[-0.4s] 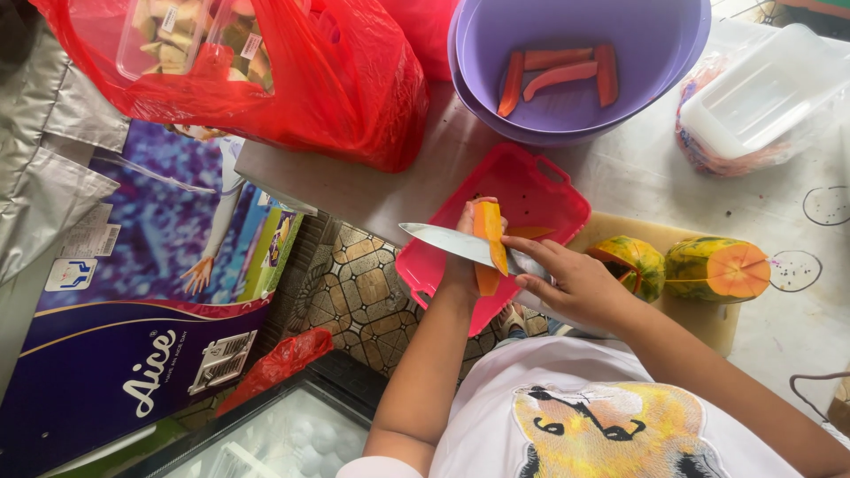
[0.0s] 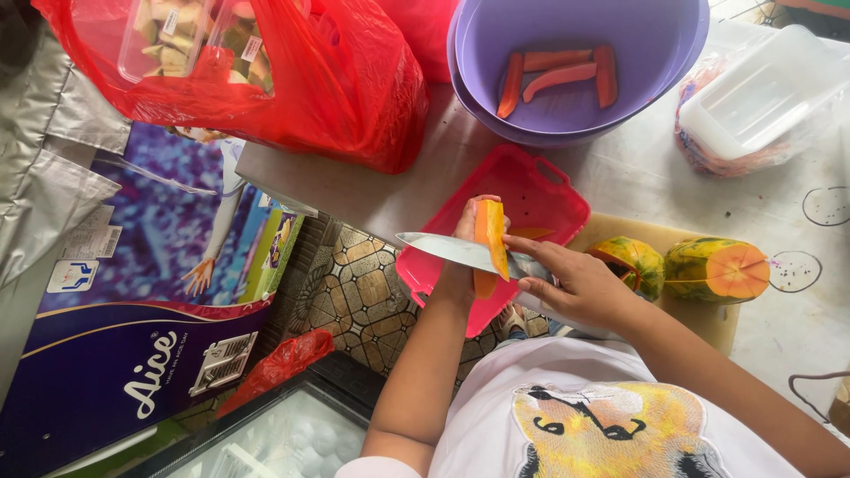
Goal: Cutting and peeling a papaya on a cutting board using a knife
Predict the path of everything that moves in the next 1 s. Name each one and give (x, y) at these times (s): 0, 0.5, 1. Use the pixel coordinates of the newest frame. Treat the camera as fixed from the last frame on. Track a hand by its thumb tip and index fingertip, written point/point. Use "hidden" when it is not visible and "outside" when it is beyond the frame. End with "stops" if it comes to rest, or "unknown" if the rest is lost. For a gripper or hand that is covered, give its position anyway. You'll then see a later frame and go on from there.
kitchen knife: (470, 255) (475, 237) (483, 222)
right hand: (519, 279)/(501, 232) (522, 265)/(509, 221) (524, 253)/(514, 211)

